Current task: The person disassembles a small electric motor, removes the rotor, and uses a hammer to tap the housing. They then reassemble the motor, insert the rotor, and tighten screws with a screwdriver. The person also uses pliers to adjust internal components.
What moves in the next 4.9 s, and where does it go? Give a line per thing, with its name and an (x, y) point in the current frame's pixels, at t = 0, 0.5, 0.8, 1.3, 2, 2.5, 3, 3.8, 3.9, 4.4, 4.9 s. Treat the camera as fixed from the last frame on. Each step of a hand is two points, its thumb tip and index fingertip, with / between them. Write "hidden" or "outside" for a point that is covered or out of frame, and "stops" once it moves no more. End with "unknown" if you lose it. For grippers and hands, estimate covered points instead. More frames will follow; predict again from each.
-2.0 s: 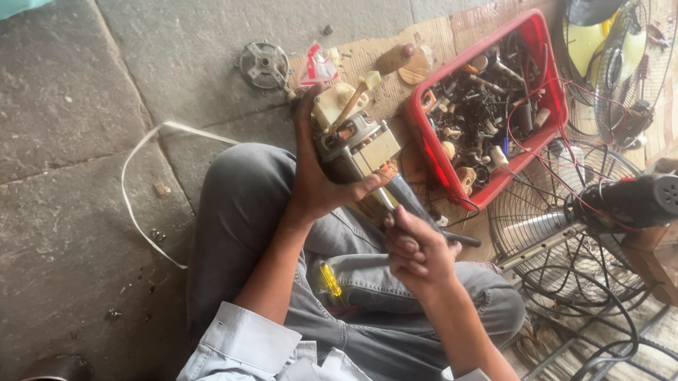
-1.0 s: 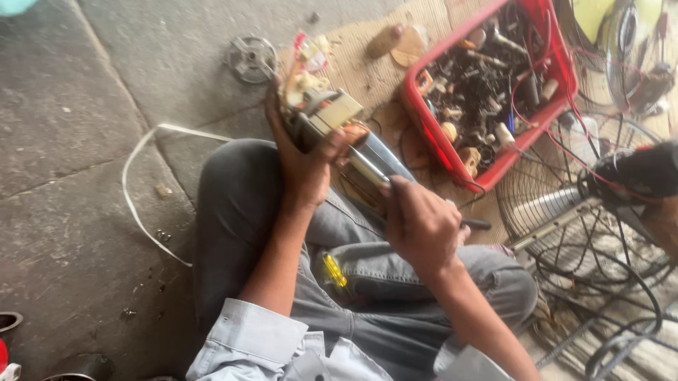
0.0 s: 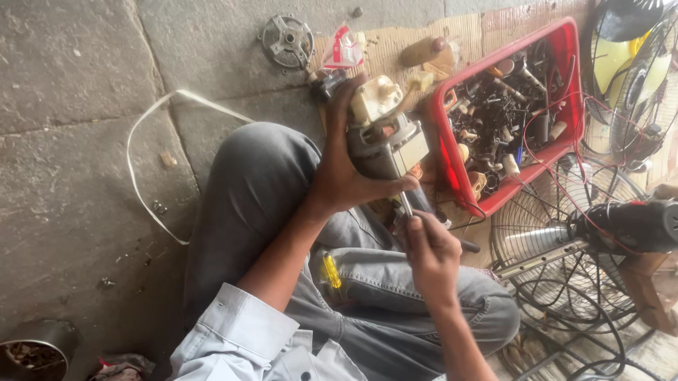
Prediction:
electric motor body with cream gearbox: (389, 142) (374, 133) (378, 137) (374, 131) (410, 210) (434, 220) (453, 223) (493, 219) (495, 221) (488, 210) (476, 221)
rotor with steel shaft: (404, 201) (400, 189) (404, 194) (399, 189) (391, 219) (426, 218) (448, 221) (494, 216) (498, 221) (488, 202) (461, 202)
round metal motor end cover: (287, 41) (287, 41) (287, 41) (287, 41) (287, 41) (287, 41) (287, 41) (298, 23) (299, 20) (307, 6) outside
black and yellow fan neck: (413, 198) (413, 198) (413, 198) (413, 198) (413, 198) (413, 198) (413, 198) (413, 198) (413, 198) (413, 198) (604, 283)
left hand: (413, 186)/(356, 85) (400, 169)/(342, 77) (403, 174)/(346, 79) (397, 164)/(341, 75) (390, 162)/(429, 190) (466, 173)/(475, 224) (475, 185)/(470, 225) (470, 50)/(425, 37) outside (334, 11)/outside (633, 19)/outside
right hand: (416, 218)/(405, 218) (405, 220)/(419, 201) (421, 213)/(397, 211) (411, 208)/(415, 197) (456, 237)/(445, 165) (456, 234)/(420, 197) (493, 245)/(449, 175) (528, 262)/(494, 188) (528, 263)/(494, 189) (516, 254)/(486, 189) (496, 263)/(480, 215)

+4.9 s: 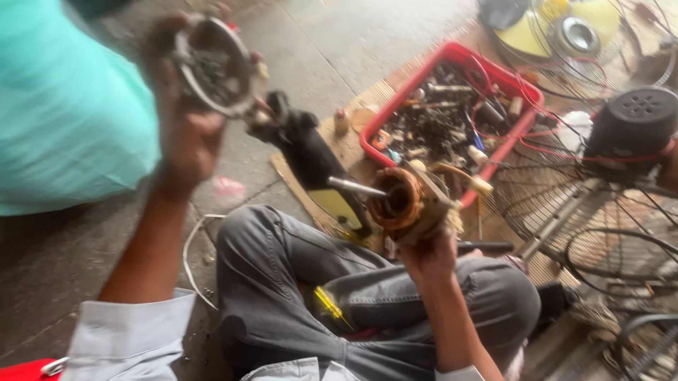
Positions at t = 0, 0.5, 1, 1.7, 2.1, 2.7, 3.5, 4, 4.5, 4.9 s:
electric motor body with cream gearbox: (413, 205) (448, 185) (469, 187) (464, 167) (453, 156) (410, 106) (404, 103) (392, 111) (384, 100) (376, 106)
rotor with steel shaft: (388, 196) (378, 152) (391, 149) (352, 115) (329, 84) hidden hidden (307, 27) (296, 21) (290, 27)
round metal motor end cover: (215, 67) (301, 102) (319, 107) (394, 150) (391, 130) (354, 62) (350, 50) (350, 55) (331, 49) (327, 54)
black and yellow fan neck: (316, 167) (352, 195) (356, 198) (375, 223) (374, 219) (359, 195) (359, 211) (361, 231) (354, 227) (351, 231)
left hand: (203, 76)/(176, 18) (262, 112)/(266, 39) (271, 124)/(295, 63) (375, 153)/(415, 101) (372, 169)/(402, 82) (317, 85)/(347, 30) (400, 191)/(342, 2) (426, 221)/(342, 30) (426, 203)/(320, 31) (414, 210)/(318, 39)
right hand: (448, 232)/(423, 201) (438, 224)/(525, 169) (464, 247)/(564, 168) (425, 231)/(588, 142) (405, 242)/(584, 122) (395, 174)/(516, 75) (393, 190)/(500, 70) (382, 202)/(486, 85) (382, 186)/(472, 92) (371, 200)/(475, 83)

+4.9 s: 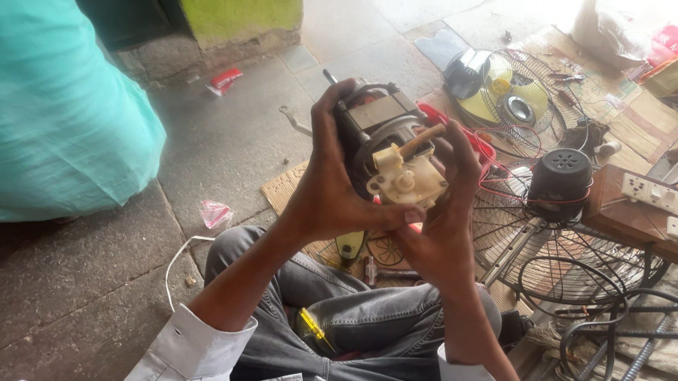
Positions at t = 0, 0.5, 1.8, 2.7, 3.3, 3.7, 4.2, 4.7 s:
electric motor body with cream gearbox: (386, 138) (402, 156) (352, 202) (352, 192) (330, 155) (323, 183) (304, 199) (292, 187)
rotor with steel shaft: (331, 78) (335, 94) (356, 120) (385, 164) (401, 189) (407, 228) (378, 252) (364, 240)
round metal motor end cover: (362, 98) (374, 121) (355, 156) (388, 152) (371, 176) (358, 209) (339, 231) (327, 217)
black and yellow fan neck: (350, 243) hidden hidden hidden (337, 250) hidden hidden hidden
left hand: (411, 215)/(346, 88) (428, 251)/(357, 108) (346, 312)/(341, 136) (297, 249)/(291, 123) (362, 229)/(244, 123) (383, 256)/(248, 143) (360, 259)/(235, 160) (346, 241)/(236, 143)
right hand: (375, 210)/(454, 128) (393, 215)/(459, 160) (463, 220)/(453, 156) (425, 119)/(410, 126) (419, 200)/(424, 183) (413, 231)/(427, 224) (385, 271)/(394, 254) (383, 252)/(385, 243)

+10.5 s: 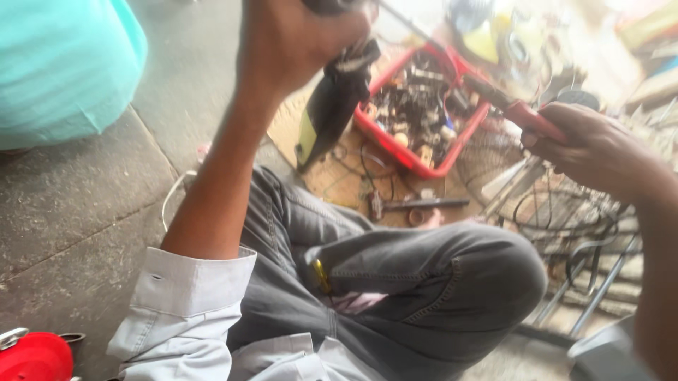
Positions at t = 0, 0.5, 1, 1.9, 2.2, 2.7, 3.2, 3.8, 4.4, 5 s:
electric motor body with cream gearbox: (331, 5) outside outside outside outside outside outside outside (387, 15) (385, 32)
rotor with steel shaft: (403, 21) (375, 21) (405, 44) (447, 71) (448, 73) (446, 79) (451, 72) (437, 71) (469, 70) (472, 38)
round metal motor end cover: hidden outside outside (412, 32) (415, 36) (412, 39) (413, 30) (400, 33) (430, 50) (433, 36)
black and yellow fan neck: (331, 106) (330, 94) (362, 89) (375, 112) (374, 113) (373, 114) (373, 115) (377, 111) (385, 129) (379, 143)
red-handled pliers: (516, 110) (473, 72) (493, 84) (441, 136) (456, 133) (447, 140) (449, 145) (348, 250) (353, 247) (365, 246)
left hand: (346, 23)/(326, 14) (342, 13)/outside (381, 36)/outside (410, 71)/outside (412, 79)/outside (412, 82)/outside (417, 69)/outside (396, 60)/outside (417, 70)/outside (403, 88)/(320, 23)
right hand: (531, 142)/(543, 137) (458, 102)/(471, 100) (504, 76)/(531, 73) (408, 139)/(445, 118) (435, 127)/(451, 122) (422, 131)/(441, 125) (393, 170)/(428, 125) (363, 270)/(350, 245) (347, 243)/(348, 217) (371, 145)/(436, 86)

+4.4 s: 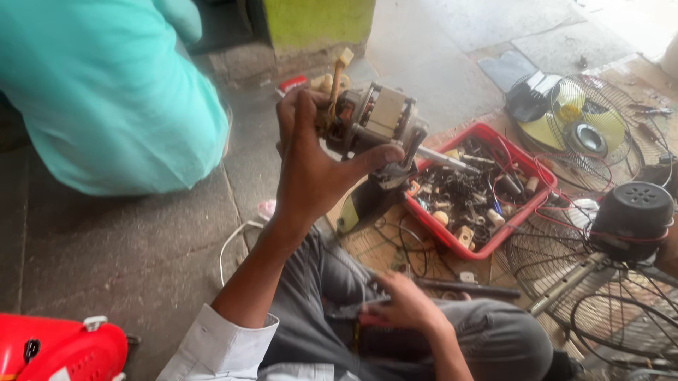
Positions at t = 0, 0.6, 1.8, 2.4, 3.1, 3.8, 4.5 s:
electric motor body with cream gearbox: (371, 119) (367, 130) (392, 153) (427, 139) (444, 137) (440, 234) (388, 255)
rotor with steel shaft: (443, 160) (439, 135) hidden (324, 98) (388, 125) (388, 148) (410, 157)
round metal motor end cover: (408, 143) (407, 133) (361, 117) (380, 117) (363, 110) (352, 120) (369, 131)
black and yellow fan neck: (369, 201) (363, 212) (351, 210) (356, 205) (358, 193) (358, 191) (380, 191)
left hand: (394, 157)/(328, 98) (387, 170)/(317, 124) (381, 147)/(385, 92) (404, 115)/(411, 77) (380, 88)/(382, 69) (334, 95)/(366, 84) (361, 118)/(381, 92)
right hand: (367, 310)/(374, 285) (370, 215)/(427, 170) (400, 135)/(392, 103) (410, 175)/(439, 85) (411, 174)/(443, 131) (426, 246)/(442, 230) (381, 261)/(387, 242)

